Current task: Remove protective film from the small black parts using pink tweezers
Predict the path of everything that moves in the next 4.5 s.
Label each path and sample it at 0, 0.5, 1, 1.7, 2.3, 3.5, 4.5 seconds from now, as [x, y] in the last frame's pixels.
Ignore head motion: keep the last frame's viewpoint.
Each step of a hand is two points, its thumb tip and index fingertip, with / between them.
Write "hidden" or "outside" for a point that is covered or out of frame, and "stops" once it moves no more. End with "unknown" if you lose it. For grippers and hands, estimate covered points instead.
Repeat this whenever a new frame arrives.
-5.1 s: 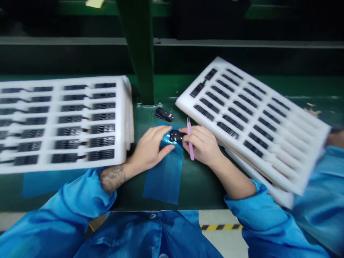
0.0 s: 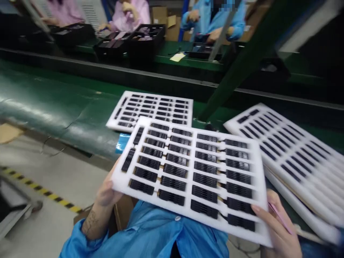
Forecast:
pink tweezers: [281, 218] outside [300, 222] hidden hidden [337, 214] [219, 165]
full white foam tray of black parts: [191, 176] [237, 177] [341, 125] [315, 126] [230, 181] [255, 145] [269, 154]
partly filled white foam tray: [290, 154] [290, 154] hidden hidden hidden [301, 137] [322, 149]
blue film sheet: [214, 162] [214, 162] [214, 162] [214, 162] [214, 162] [214, 162] [206, 163]
left hand: [110, 183]/[118, 159] [213, 179]/[209, 165] [297, 115]/[315, 100] [285, 118]/[305, 110] [210, 175]/[213, 160] [268, 137]/[265, 139] [144, 137]/[147, 131]
right hand: [249, 201]/[258, 196] outside [305, 206]/[305, 215] unknown

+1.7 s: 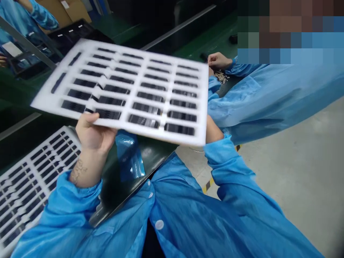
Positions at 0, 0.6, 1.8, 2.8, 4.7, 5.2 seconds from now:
pink tweezers: hidden hidden [190, 120] [141, 152] [147, 132] [140, 128]
full white foam tray of black parts: [132, 92] [152, 157] [146, 114] [154, 113] stops
partly filled white foam tray: hidden hidden [147, 94] [161, 90] stops
blue film sheet: [130, 156] [130, 156] [130, 156] [130, 163] [122, 157] [122, 157]
stack of small black parts: hidden hidden hidden [94, 170] [79, 178] [108, 150]
left hand: [101, 111]/[103, 96] [128, 178]/[127, 161] [142, 105]/[146, 105] [66, 209]/[64, 200] [78, 183]/[74, 179] unknown

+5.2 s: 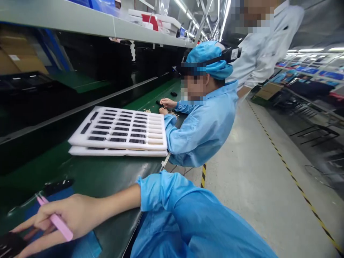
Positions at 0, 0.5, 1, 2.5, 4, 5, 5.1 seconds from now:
pink tweezers: [102, 178] [95, 175] [98, 175] [96, 183] [96, 196] [96, 188] [95, 188]
blue film sheet: [70, 233] [72, 232] [96, 236] [98, 229] [85, 234] [95, 221] [95, 220]
stack of small black parts: [42, 231] [87, 183] [93, 185] [85, 207] [84, 207] [86, 203] [87, 202]

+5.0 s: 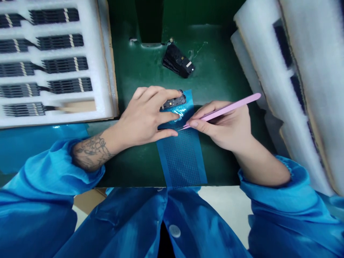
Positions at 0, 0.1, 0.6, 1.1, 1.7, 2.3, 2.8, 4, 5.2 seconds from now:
pink tweezers: [221, 111] [223, 111] [229, 108] [229, 109] [226, 111] [227, 109] [225, 109] [235, 94] [235, 94]
blue film sheet: [180, 142] [181, 141] [175, 140] [175, 140] [175, 140] [174, 140] [174, 140] [177, 151] [177, 151]
stack of small black parts: [173, 102] [174, 102] [174, 104] [175, 105] [174, 105] [174, 105] [174, 104] [177, 109] [177, 109]
left hand: [177, 135]/[177, 119] [178, 133]/[177, 120] [178, 125]/[177, 119] [178, 125]/[177, 121] [177, 125]/[177, 120] [176, 125]/[177, 119] [176, 125]/[176, 120] [174, 116]/[176, 112] [174, 117]/[178, 111]
right hand: [186, 126]/[191, 121] [188, 124]/[193, 120] [190, 120]/[196, 116] [189, 120]/[195, 117] [188, 122]/[192, 116] [188, 120]/[193, 116] [188, 121]/[193, 117] [195, 98]/[203, 98] [196, 97]/[203, 98]

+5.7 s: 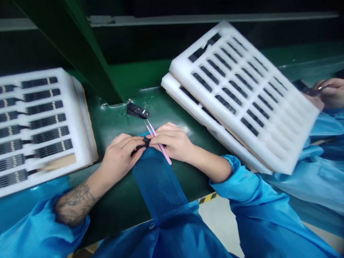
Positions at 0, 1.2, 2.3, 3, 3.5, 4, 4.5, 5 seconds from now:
pink tweezers: [159, 142] [172, 140] hidden [183, 135] [173, 135] [172, 138] [171, 138] [175, 131]
blue film sheet: [157, 179] [161, 169] [166, 159] [158, 166] [163, 167] [163, 167] [161, 167] [157, 169]
stack of small black parts: [140, 145] [142, 143] hidden [152, 141] [143, 144] stops
single flat black part: [148, 141] [162, 123] stops
left hand: [144, 149]/[145, 145] [149, 156]/[149, 147] unknown
right hand: [150, 146]/[149, 145] [159, 152]/[157, 144] unknown

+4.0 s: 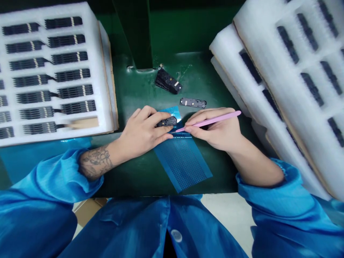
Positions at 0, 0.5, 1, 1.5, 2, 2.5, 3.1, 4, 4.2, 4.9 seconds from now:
pink tweezers: [209, 121] [208, 122] [215, 113] [213, 113] [214, 111] [212, 113] [214, 112] [217, 104] [230, 101] [211, 119]
right hand: [184, 130]/[184, 126] [184, 130]/[184, 127] [189, 117]/[191, 116] [187, 116]/[189, 114] [189, 114]/[191, 113] [186, 115]/[188, 114] [190, 114]/[192, 112] [208, 107]/[203, 105] [214, 114]/[201, 102] [189, 130]/[190, 123]

